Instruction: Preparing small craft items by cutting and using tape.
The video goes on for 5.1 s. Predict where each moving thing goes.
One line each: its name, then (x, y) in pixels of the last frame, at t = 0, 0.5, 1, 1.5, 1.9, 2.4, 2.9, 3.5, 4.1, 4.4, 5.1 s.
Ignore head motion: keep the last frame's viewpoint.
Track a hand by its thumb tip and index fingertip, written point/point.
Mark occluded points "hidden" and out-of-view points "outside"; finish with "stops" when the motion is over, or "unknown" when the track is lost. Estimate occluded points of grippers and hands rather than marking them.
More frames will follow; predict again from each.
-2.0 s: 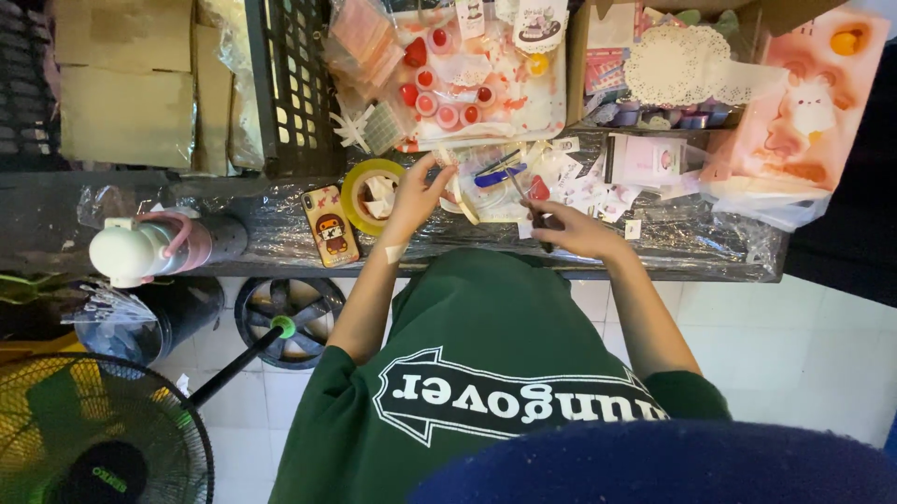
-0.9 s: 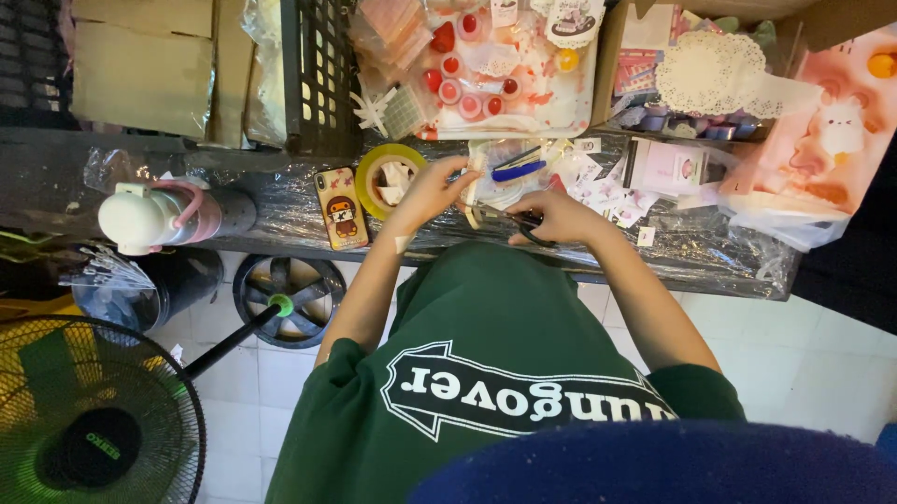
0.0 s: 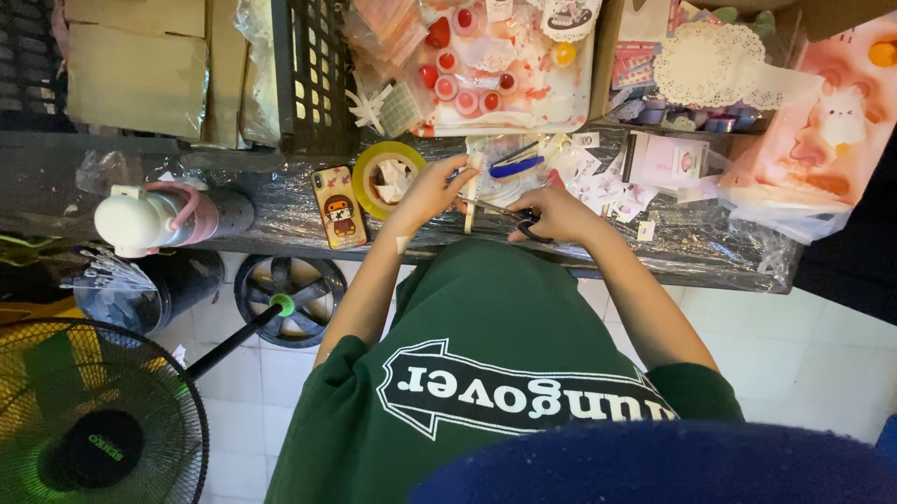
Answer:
black-handled scissors: (510, 216) (507, 213) (492, 207) (471, 197) (480, 178) (506, 171) (533, 164) stops
thin white tape roll: (469, 210) (469, 209) (455, 187) (447, 189) (454, 190) stops
short white tape strip: (474, 168) (471, 168) (416, 140) (381, 133) (392, 143) (429, 161) (518, 201) (571, 190) (591, 144) (585, 149) (576, 173)
left hand: (476, 175)/(479, 168) (472, 172)/(474, 170) (426, 153)/(428, 149) (387, 143)/(396, 141) (399, 144)/(401, 139) (448, 174)/(434, 152) (511, 192)/(516, 186) (557, 199)/(561, 190) (572, 143)/(566, 137) (563, 154)/(560, 147) (555, 182)/(555, 178)
right hand: (512, 243)/(512, 211) (512, 242)/(508, 215) (482, 232)/(489, 211) (458, 217)/(471, 193) (483, 198)/(479, 175) (459, 182)/(457, 179) (551, 196)/(538, 199) (584, 189)/(592, 178) (603, 146)/(616, 134) (608, 149)/(610, 140) (604, 167)/(595, 162)

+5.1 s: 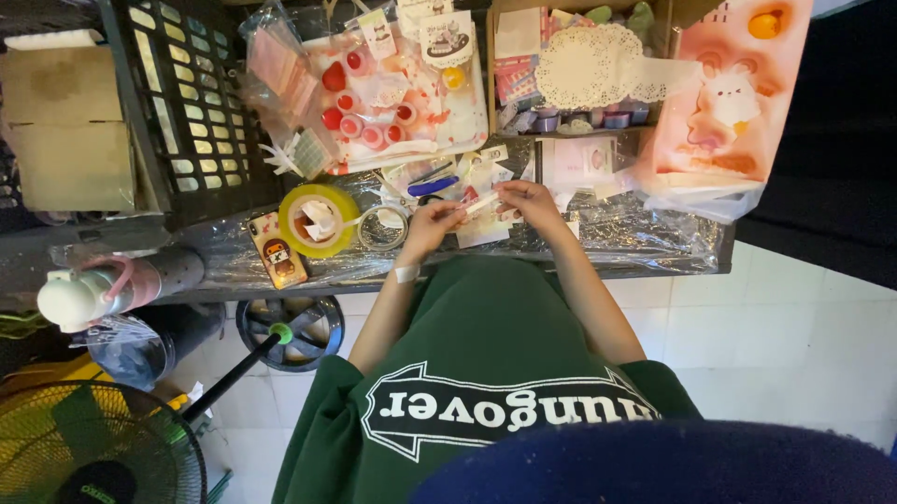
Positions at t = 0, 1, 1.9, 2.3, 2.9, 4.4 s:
short white tape strip: (481, 203) (452, 202) (437, 235) (425, 233) (432, 238) (432, 229)
left hand: (462, 214)/(465, 209) (440, 210)/(436, 200) (424, 221)/(426, 217) (415, 218)/(422, 216) (414, 220)/(421, 219) (433, 227)/(424, 221)
right hand: (502, 195)/(496, 189) (473, 207)/(475, 196) (541, 182)/(545, 174) (543, 194)/(547, 180) (513, 230)/(517, 203) (563, 223)/(567, 219)

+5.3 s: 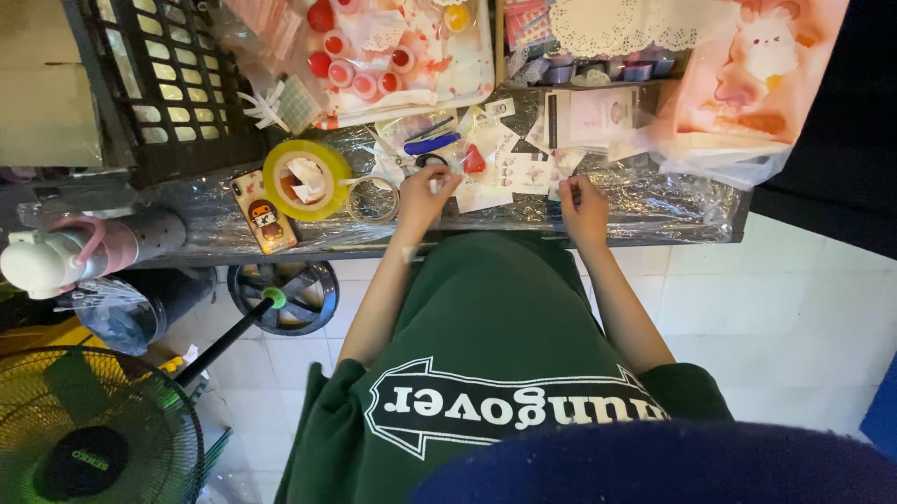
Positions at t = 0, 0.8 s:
clear packet with red heart-shaped item: (474, 160) (492, 194)
left hand: (457, 178)/(448, 172) (474, 198)/(467, 186)
right hand: (564, 181)/(566, 186) (512, 172)/(510, 165)

